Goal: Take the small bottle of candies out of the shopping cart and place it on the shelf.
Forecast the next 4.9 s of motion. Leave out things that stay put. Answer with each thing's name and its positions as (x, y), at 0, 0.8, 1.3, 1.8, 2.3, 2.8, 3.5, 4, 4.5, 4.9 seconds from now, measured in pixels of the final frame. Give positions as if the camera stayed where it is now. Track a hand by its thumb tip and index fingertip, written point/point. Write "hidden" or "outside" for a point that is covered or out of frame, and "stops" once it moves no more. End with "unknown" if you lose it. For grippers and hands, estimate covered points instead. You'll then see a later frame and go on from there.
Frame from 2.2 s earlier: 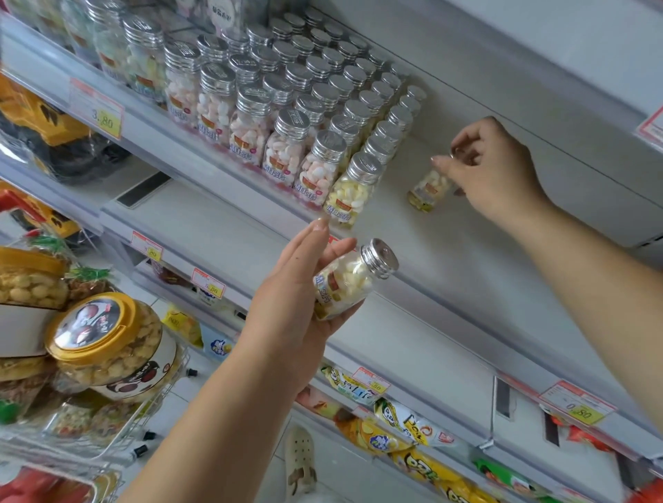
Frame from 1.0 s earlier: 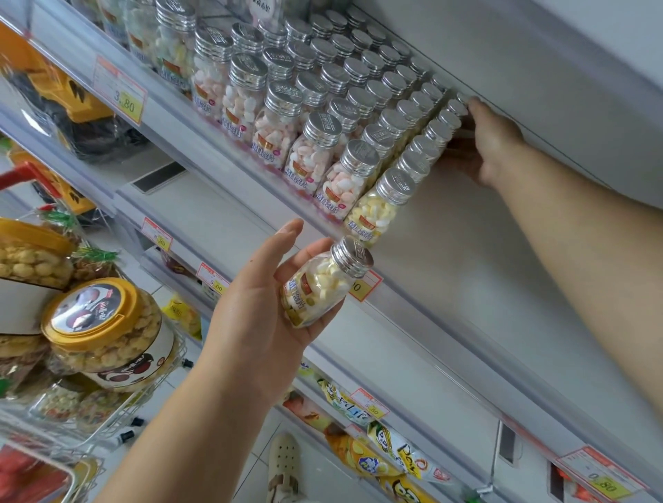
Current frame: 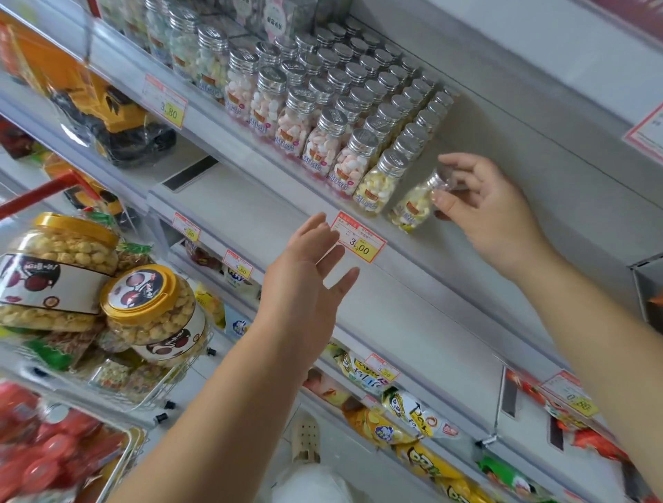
small bottle of yellow candies: (420, 201) (405, 204) stops
left hand: (330, 234)/(334, 217) (128, 333)/(137, 326) outside outside outside outside outside outside outside outside
right hand: (429, 196)/(435, 161) (270, 307)/(256, 299) (9, 496)/(7, 483) outside outside outside outside outside outside (40, 427)/(55, 405)

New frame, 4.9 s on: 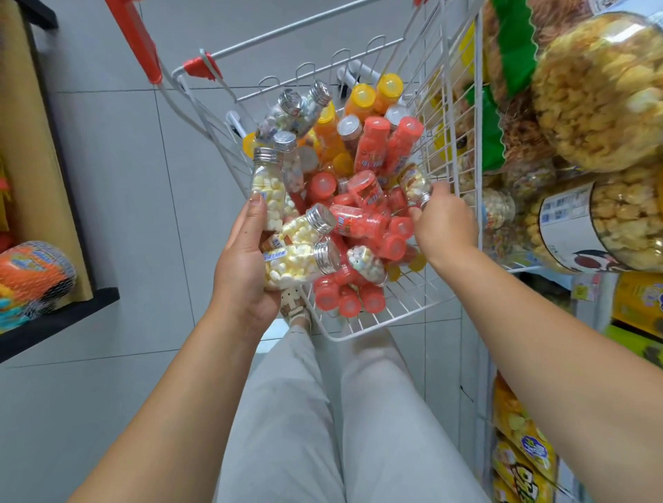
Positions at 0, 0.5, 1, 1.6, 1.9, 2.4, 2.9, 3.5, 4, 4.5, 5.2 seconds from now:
small bottle of yellow candies: (268, 190) (240, 215) (343, 266) hidden hidden hidden hidden hidden hidden hidden hidden
small bottle of yellow candies: (298, 263) (274, 285) (335, 339) hidden hidden hidden hidden hidden hidden hidden hidden
small bottle of yellow candies: (306, 226) (282, 250) (361, 297) hidden hidden hidden hidden hidden hidden hidden hidden
small bottle of yellow candies: (415, 187) (412, 183) (438, 283) hidden hidden hidden hidden hidden hidden hidden hidden
left hand: (265, 197)/(281, 197) (243, 221)/(262, 216) (321, 247)/(337, 233) unknown
right hand: (417, 205)/(434, 192) (404, 196)/(428, 183) (472, 310)/(484, 294) unknown

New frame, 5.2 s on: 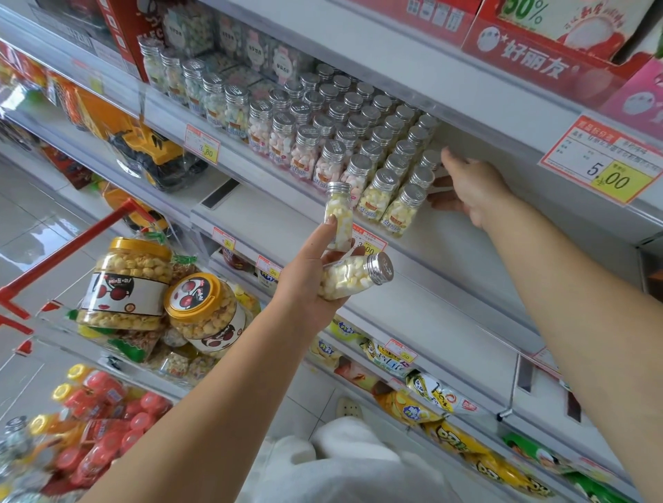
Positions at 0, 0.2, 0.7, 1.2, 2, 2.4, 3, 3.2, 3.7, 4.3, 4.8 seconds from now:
small bottle of yellow candies: (338, 215) (336, 209) (328, 210) (344, 215) (361, 224) (361, 228) (399, 233) (417, 238) (463, 206) (448, 147) (446, 140)
small bottle of yellow candies: (354, 275) (360, 266) (407, 246) (464, 230) (456, 211) (441, 154) (438, 149) stops
left hand: (341, 223)/(352, 239) (342, 216)/(349, 232) (331, 217)/(330, 222) (346, 222)/(343, 222) (364, 235)/(359, 226) (363, 243)/(355, 224) (403, 252)/(395, 223) (413, 253)/(407, 227) (389, 239)/(391, 228) (357, 235)/(358, 222) (343, 239)/(344, 225)
right hand: (443, 150)/(434, 166) (472, 162)/(460, 175) (432, 245)/(437, 214) (468, 236)/(452, 200) (470, 188)/(466, 195) (441, 141)/(437, 150) (440, 187)/(428, 204) (437, 217)/(431, 206) (478, 186)/(478, 174) (452, 132)/(446, 143) (454, 143)/(436, 146)

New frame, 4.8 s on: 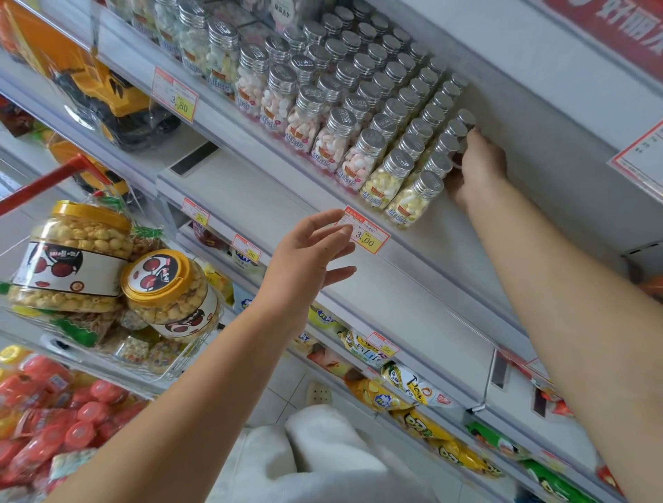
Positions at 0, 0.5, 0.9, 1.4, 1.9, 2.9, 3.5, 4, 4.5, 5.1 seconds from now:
left hand: (344, 229)/(345, 212) (326, 245)/(329, 225) (287, 265)/(287, 248) outside outside outside outside outside outside outside
right hand: (470, 128)/(450, 130) (471, 163)/(463, 159) (489, 182)/(481, 177) (128, 361)/(101, 365) outside outside outside outside outside outside

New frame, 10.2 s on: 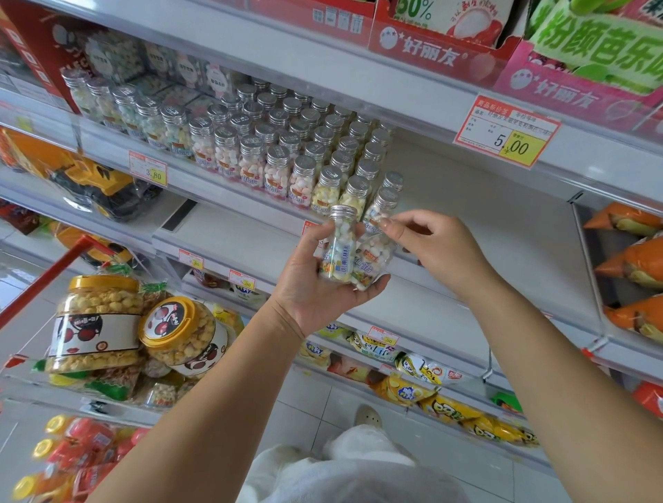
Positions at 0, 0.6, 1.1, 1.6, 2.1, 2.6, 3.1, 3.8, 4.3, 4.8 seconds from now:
small bottle of pastel candies: (339, 245) (321, 243) (321, 245) (360, 245) (427, 209) (407, 159) (399, 153) hidden hidden hidden
small bottle of pastel candies: (373, 254) (410, 195) (399, 170) (395, 167) (395, 167) (395, 167) (395, 167) hidden hidden hidden
left hand: (344, 225)/(371, 234) (325, 226)/(347, 228) (328, 230)/(349, 232) (355, 248)/(368, 245) (356, 223)/(372, 232) (336, 220)/(358, 228) (329, 229)/(351, 235) (131, 442)/(153, 432) outside outside
right hand: (381, 218)/(382, 224) (412, 169)/(410, 166) (401, 156)/(398, 167) (402, 176)/(391, 187) (443, 180)/(439, 172) (414, 148)/(406, 149) (417, 147)/(406, 150) (279, 348)/(267, 351) (126, 494)/(120, 492) outside/(155, 489)

